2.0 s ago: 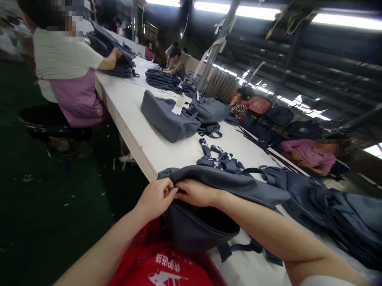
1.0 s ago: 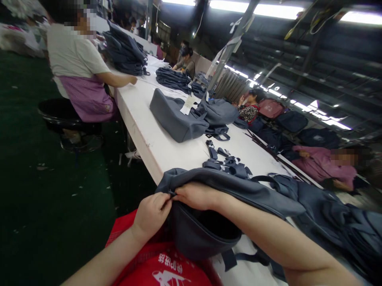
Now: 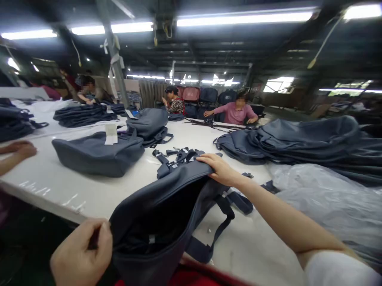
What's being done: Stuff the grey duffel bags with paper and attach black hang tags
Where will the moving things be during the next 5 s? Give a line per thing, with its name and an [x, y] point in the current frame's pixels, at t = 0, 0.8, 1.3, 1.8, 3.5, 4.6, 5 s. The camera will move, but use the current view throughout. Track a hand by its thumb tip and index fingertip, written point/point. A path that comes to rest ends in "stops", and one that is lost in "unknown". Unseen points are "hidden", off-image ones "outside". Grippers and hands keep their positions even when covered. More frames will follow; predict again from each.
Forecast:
grey duffel bag: [164, 218] [185, 195] [180, 195] [183, 195] hidden [191, 173] [191, 173]
right hand: [208, 173]/[196, 159] [219, 171]/[211, 155] [210, 176]/[206, 157] [211, 176]/[209, 154] [210, 195]/[206, 184] [301, 172]/[306, 169] [309, 176]/[313, 177]

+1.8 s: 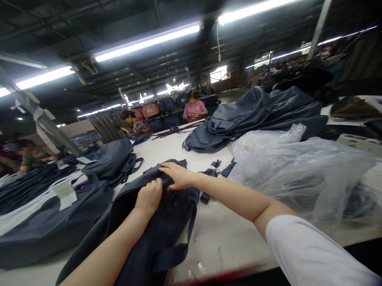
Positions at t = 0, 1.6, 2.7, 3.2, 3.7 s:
grey duffel bag: [143, 226] hidden [156, 193] stops
crumpled white paper: hidden hidden hidden [242, 150] [193, 215]
right hand: [169, 189]/[160, 169] [161, 214]/[157, 203] [239, 145]/[242, 141] [245, 145]/[249, 144] [196, 250]/[199, 250]

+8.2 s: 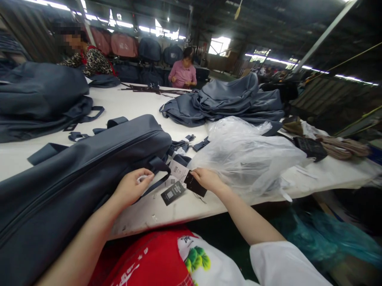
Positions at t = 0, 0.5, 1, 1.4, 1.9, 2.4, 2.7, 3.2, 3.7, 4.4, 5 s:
grey duffel bag: [81, 183] [81, 183] [81, 183] [81, 183] [81, 183] [81, 183] [81, 183] [81, 183] [81, 183] [72, 178] [23, 195]
crumpled white paper: [142, 180] [152, 183] [152, 180] [154, 182] [156, 185] [159, 187] [161, 187] [153, 183] [136, 192] [50, 225] [23, 225]
bunch of black and white hang tags: [186, 179] [178, 171] [178, 168] [181, 197] [171, 192] [170, 196] [163, 211] [162, 204] [132, 228] [73, 224] [62, 236]
left hand: [154, 176]/[152, 179] [162, 186]/[162, 169] [163, 185]/[157, 162] [165, 196]/[170, 201] [167, 190]/[169, 190] [166, 189]/[167, 190] [168, 191]/[168, 168] [164, 184]/[162, 183] [153, 200]/[153, 206] [74, 191]/[74, 201] [39, 205]/[53, 215]
right hand: [192, 173]/[193, 177] [187, 163]/[189, 173] [189, 160]/[186, 166] [184, 184]/[181, 190] [180, 163]/[177, 173] [183, 152]/[183, 165] [172, 157]/[173, 171] [178, 150]/[174, 161] [172, 156]/[181, 175] [103, 174]/[106, 152] outside

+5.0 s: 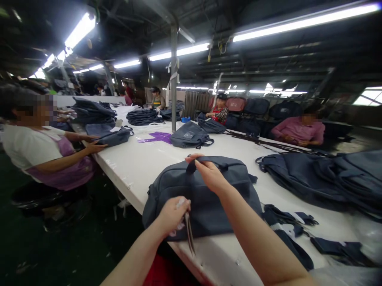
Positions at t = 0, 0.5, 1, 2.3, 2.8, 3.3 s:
grey duffel bag: [202, 195] [209, 195] [225, 204] [213, 199] [207, 195] [207, 195]
crumpled white paper: [179, 205] [184, 170] hidden [194, 238] hidden hidden
bunch of black and white hang tags: [189, 230] [188, 195] [206, 270] [214, 244] [203, 233] [205, 233]
left hand: [189, 199]/[187, 209] [191, 170]/[187, 179] [218, 237]/[217, 236] [206, 203]/[206, 206] [202, 197]/[206, 194] [204, 198]/[208, 197]
right hand: [195, 160]/[191, 155] [227, 196]/[216, 182] [256, 213]/[236, 198] [232, 241]/[231, 241] [244, 230]/[241, 242] [222, 273]/[212, 235]

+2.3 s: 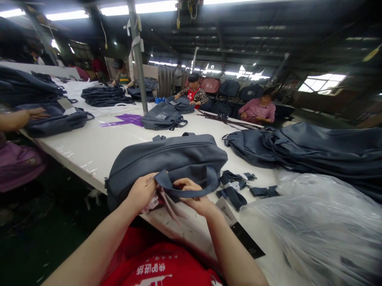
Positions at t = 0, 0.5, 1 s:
bunch of black and white hang tags: [168, 204] [160, 198] [164, 199]
left hand: [162, 173]/[167, 177] [161, 169]/[167, 167] [164, 170]/[169, 170]
right hand: [181, 199]/[183, 199] [191, 188]/[190, 197] [169, 222]/[166, 197]

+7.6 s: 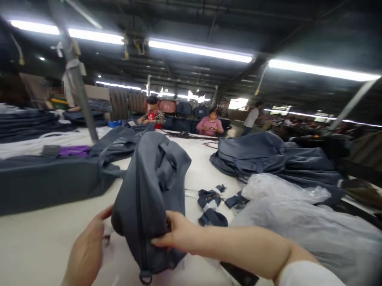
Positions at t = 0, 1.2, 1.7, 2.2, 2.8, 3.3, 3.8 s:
crumpled white paper: [107, 230] hidden hidden [95, 222] [163, 158] [64, 189] hidden
grey duffel bag: [152, 199] [167, 225] [180, 226] [150, 230] [148, 231] [145, 219] [132, 230]
left hand: [102, 225]/[114, 214] [169, 222]/[170, 222] [178, 230]/[178, 225] [122, 220]/[120, 213] [180, 164]/[167, 171] [87, 196]/[87, 185] [47, 238]/[39, 212]
right hand: [150, 237]/[155, 222] [180, 277]/[197, 231] [206, 203]/[207, 181] [199, 169]/[194, 154] [177, 176]/[178, 168] [181, 166]/[184, 167] [153, 202]/[133, 183]

